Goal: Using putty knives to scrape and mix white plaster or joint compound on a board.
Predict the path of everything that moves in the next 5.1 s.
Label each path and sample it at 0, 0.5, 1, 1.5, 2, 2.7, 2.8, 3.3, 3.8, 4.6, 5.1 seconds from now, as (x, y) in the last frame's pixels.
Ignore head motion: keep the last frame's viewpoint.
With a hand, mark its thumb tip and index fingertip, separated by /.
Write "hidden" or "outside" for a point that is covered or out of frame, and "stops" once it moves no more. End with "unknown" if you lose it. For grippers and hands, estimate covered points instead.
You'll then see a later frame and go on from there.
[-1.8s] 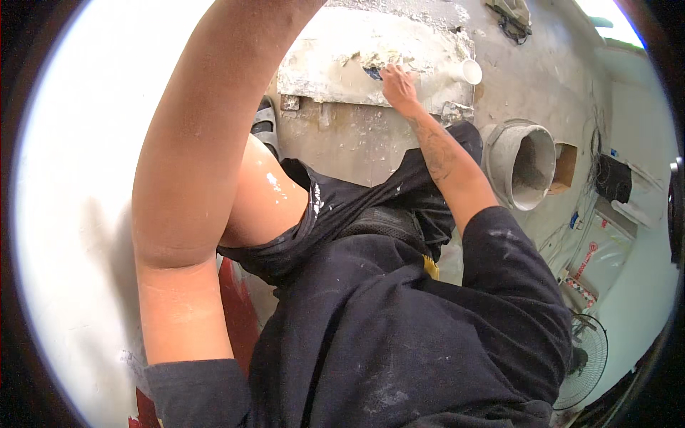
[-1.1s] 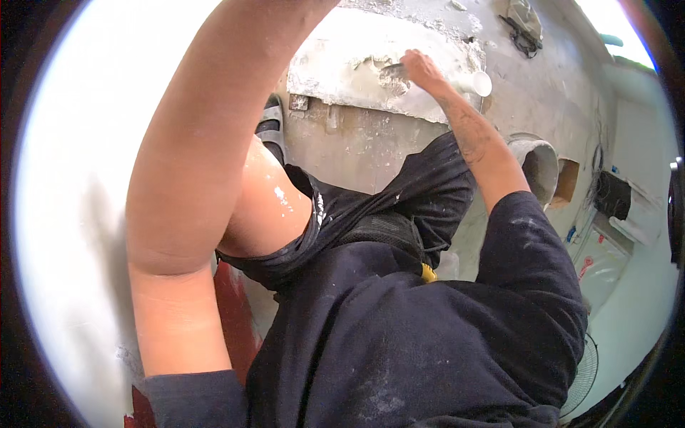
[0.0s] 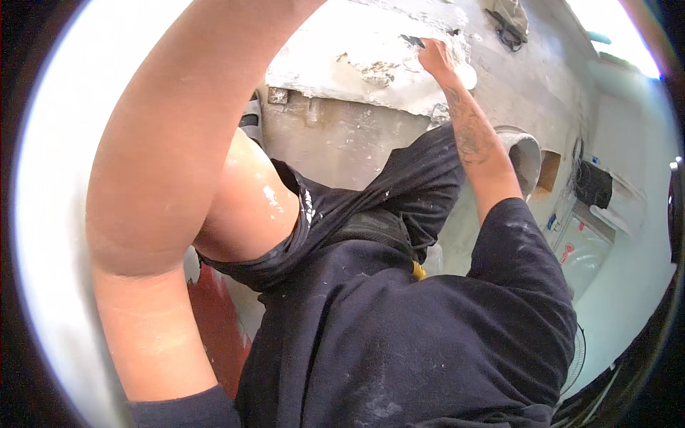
blue steel putty knife: (413, 42) (401, 93) (378, 57) (370, 58) (372, 55) (383, 55) (383, 39) (389, 38) (379, 46) (398, 55) (393, 73)
right hand: (421, 50)/(417, 43) (400, 83)/(403, 86) (390, 45)/(392, 50) (379, 57)/(379, 55) (384, 61)/(382, 60) (397, 52)/(392, 52) (396, 43)/(390, 42) (395, 42)/(391, 40) (390, 44)/(388, 43) (407, 55)/(401, 51) (393, 75)/(395, 73)

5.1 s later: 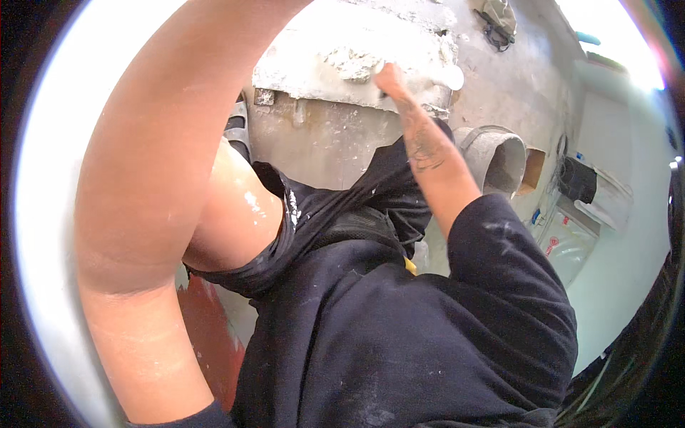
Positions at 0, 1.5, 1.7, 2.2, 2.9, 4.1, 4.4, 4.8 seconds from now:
blue steel putty knife: (378, 73) (361, 63) (377, 59) (381, 59) (386, 88) (364, 68) (350, 58) (373, 57)
right hand: (378, 74)/(380, 72) (375, 74)/(375, 71) (390, 58)/(385, 55) (395, 55)/(393, 55) (386, 74)/(391, 74) (381, 75)/(379, 74) (370, 62)/(360, 59) (382, 54)/(377, 54)

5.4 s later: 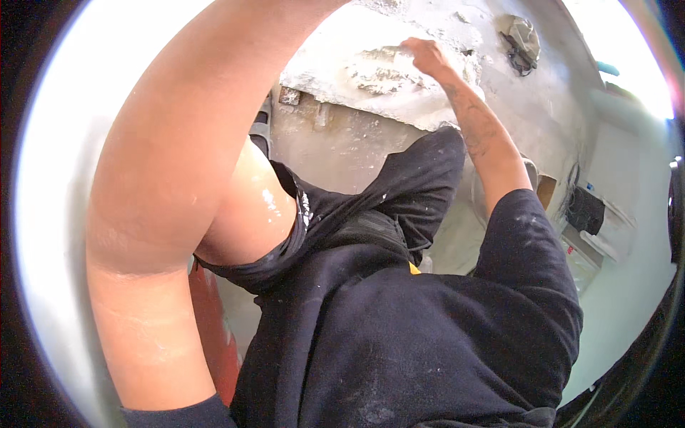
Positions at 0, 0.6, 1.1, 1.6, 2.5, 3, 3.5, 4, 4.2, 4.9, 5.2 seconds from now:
blue steel putty knife: (398, 49) (399, 51) (408, 50) (414, 87) (413, 57) (400, 66) (402, 71) (388, 52) (406, 64) (384, 69) (390, 57)
right hand: (411, 53)/(400, 45) (412, 50)/(405, 47) (415, 52)/(412, 48) (413, 85)/(414, 83) (414, 49)/(413, 49) (415, 71)/(409, 65) (415, 72)/(409, 67) (404, 59)/(400, 55) (415, 70)/(410, 59) (392, 52)/(387, 54) (394, 38)/(391, 40)

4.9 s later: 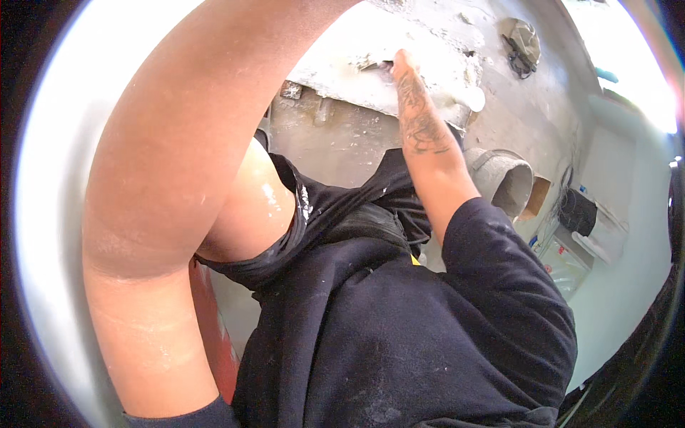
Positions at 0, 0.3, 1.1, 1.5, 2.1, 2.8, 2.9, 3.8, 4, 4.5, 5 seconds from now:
blue steel putty knife: (385, 66) (392, 55) (400, 41) (379, 50) (377, 66) (367, 61) (369, 62) (363, 67) (377, 64) (382, 45) (367, 54)
right hand: (394, 50)/(388, 52) (397, 36)/(394, 38) (414, 42)/(403, 32) (390, 50)/(382, 46) (380, 49)/(378, 52) (378, 69)/(376, 64) (381, 68)/(379, 64) (376, 78)/(375, 72) (385, 65)/(382, 63) (388, 55)/(383, 52) (385, 58)/(383, 56)

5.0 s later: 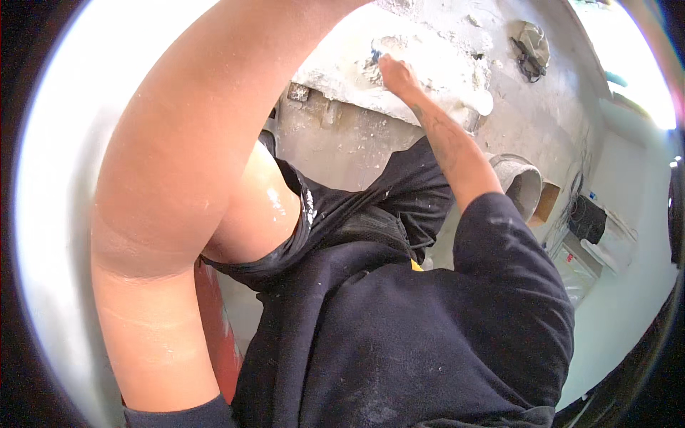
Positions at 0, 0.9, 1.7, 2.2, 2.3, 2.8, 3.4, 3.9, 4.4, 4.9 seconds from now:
blue steel putty knife: (376, 57) (394, 60) (404, 64) (417, 57) (420, 52) (423, 53) (424, 63) (411, 54) (413, 53) (448, 69)
dark blue steel putty knife: hidden hidden outside outside (387, 7) outside (357, 48) (392, 43) (399, 44) (389, 41)
left hand: outside outside outside outside outside outside (357, 37)/(344, 40) (393, 35)/(381, 33) (400, 36)/(391, 32) (388, 36)/(380, 30)
right hand: (394, 61)/(392, 59) (409, 57)/(402, 53) (407, 65)/(404, 64) (420, 61)/(420, 60) (424, 62)/(423, 65) (433, 70)/(433, 68) (424, 64)/(423, 66) (405, 61)/(413, 60) (414, 66)/(417, 62) (443, 80)/(451, 78)

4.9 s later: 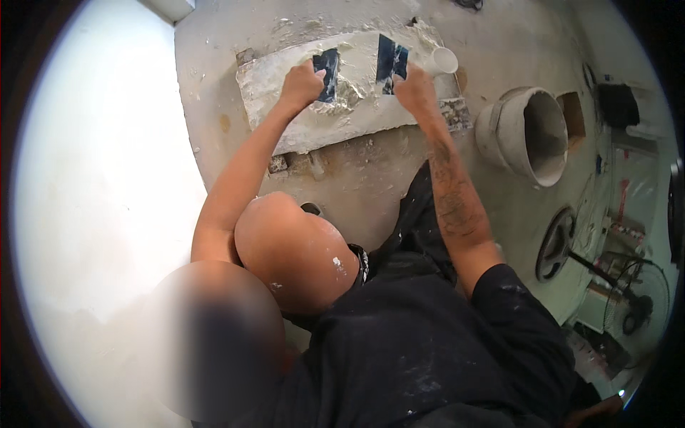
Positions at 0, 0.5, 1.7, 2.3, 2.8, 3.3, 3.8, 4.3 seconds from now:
blue steel putty knife: (391, 64) (382, 84) (380, 90) (348, 78) (376, 55) (352, 58) (387, 65) (366, 71)
dark blue steel putty knife: (326, 75) (317, 71) (329, 85) (331, 87) (311, 70) (332, 76) stops
left hand: (323, 71)/(312, 70) (314, 63)/(306, 67) (309, 81)/(312, 81) (311, 88)/(316, 83) (309, 77)/(299, 66) (325, 81)/(324, 72) (308, 78)/(311, 74) (307, 88)/(314, 78)
right hand: (394, 77)/(399, 69) (392, 97)/(394, 88) (406, 103)/(397, 88) (383, 83)/(365, 73) (382, 71)/(383, 65) (351, 75)/(358, 61) (410, 78)/(406, 61) (388, 78)/(381, 73)

